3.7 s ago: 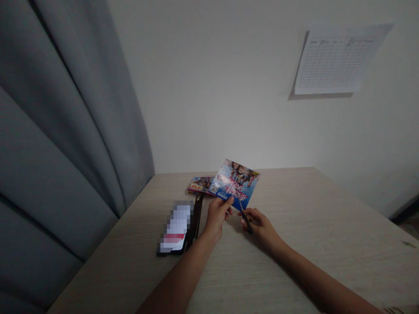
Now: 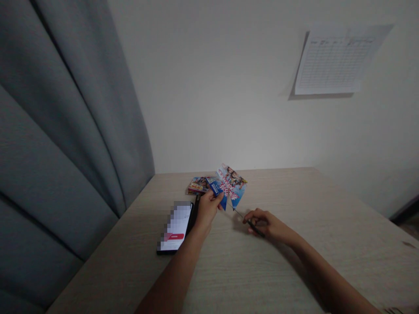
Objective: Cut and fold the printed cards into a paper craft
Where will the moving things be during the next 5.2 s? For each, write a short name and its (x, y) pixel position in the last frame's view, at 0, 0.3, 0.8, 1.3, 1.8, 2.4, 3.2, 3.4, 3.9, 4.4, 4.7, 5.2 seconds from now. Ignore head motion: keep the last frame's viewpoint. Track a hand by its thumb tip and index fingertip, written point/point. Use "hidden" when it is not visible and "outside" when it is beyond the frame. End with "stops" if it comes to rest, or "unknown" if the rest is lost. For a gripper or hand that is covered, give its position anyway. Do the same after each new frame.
colorful printed card: (228, 188) (231, 194) (238, 205) (237, 206) (245, 194) (242, 193) (229, 181) (226, 180) (221, 178) stops
black-handled scissors: (247, 221) (260, 199) (255, 201) (258, 201) (268, 195) (263, 197) (254, 203) (249, 207) (243, 212) (241, 217) stops
left hand: (226, 193)/(223, 197) (228, 198)/(223, 201) (235, 209)/(231, 208) (229, 204)/(225, 203) (227, 201)/(223, 205) (242, 211)/(240, 211) (234, 200)/(231, 200) (231, 199)/(229, 198) (227, 195)/(225, 196) stops
right hand: (249, 231)/(245, 226) (258, 209)/(256, 202) (256, 210)/(254, 200) (253, 210)/(254, 202) (260, 202)/(262, 195) (255, 202)/(259, 196) (249, 209)/(248, 203) (246, 214)/(243, 210) (243, 221)/(241, 222) (240, 228)/(239, 227) stops

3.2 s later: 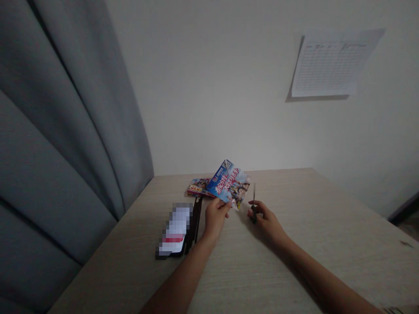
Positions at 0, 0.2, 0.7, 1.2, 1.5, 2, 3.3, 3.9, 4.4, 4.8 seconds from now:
colorful printed card: (228, 183) (225, 182) (221, 180) stops
black-handled scissors: (254, 204) (249, 208) (244, 214) (241, 219) stops
right hand: (249, 211)/(248, 204) (246, 215)/(243, 212) (243, 222)/(241, 224) (240, 230)/(239, 229) stops

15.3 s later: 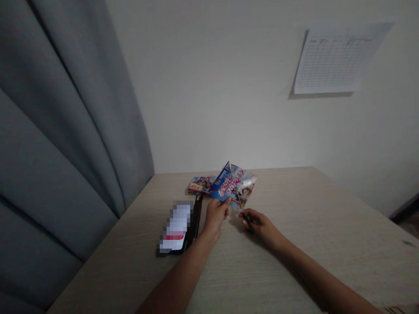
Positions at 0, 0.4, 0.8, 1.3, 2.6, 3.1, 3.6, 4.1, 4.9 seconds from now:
colorful printed card: (234, 186) (234, 186) (234, 186) (234, 185) (229, 185) (237, 196) (239, 202) (247, 193) (242, 193)
black-handled scissors: (244, 215) (244, 214) (245, 214) (244, 213) (251, 212) (265, 195) (260, 198) (269, 194) (261, 198)
left hand: (234, 197)/(230, 203) (235, 198)/(230, 205) (235, 199)/(230, 205) (234, 198)/(229, 205) (228, 195)/(225, 201) (234, 203)/(229, 208) (235, 204)/(229, 210) (237, 206)/(233, 212) (232, 199)/(230, 201)
right hand: (242, 221)/(240, 220) (242, 221)/(240, 220) (241, 222)/(239, 220) (242, 222)/(240, 220) (248, 219)/(246, 217) (262, 202)/(261, 193) (261, 208)/(258, 198) (262, 200)/(265, 194) (254, 205)/(258, 198)

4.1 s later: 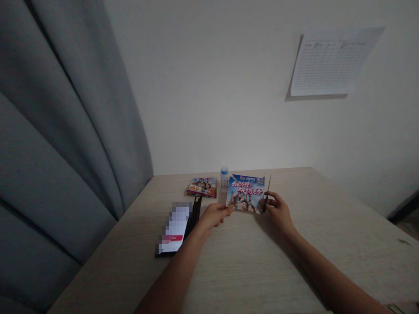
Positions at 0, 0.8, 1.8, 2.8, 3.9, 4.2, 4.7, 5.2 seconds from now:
colorful printed card: (245, 194) (241, 194) (239, 192) (221, 180) (220, 179) stops
black-handled scissors: (267, 194) (260, 199) (257, 199) (250, 208) (240, 217) stops
left hand: (235, 207)/(231, 213) (230, 200)/(229, 202) (240, 210)/(239, 209) (225, 198)/(224, 197) stops
right hand: (260, 201)/(263, 195) (252, 206)/(256, 199) (249, 208)/(252, 201) (246, 211)/(245, 210) (239, 228)/(238, 226) stops

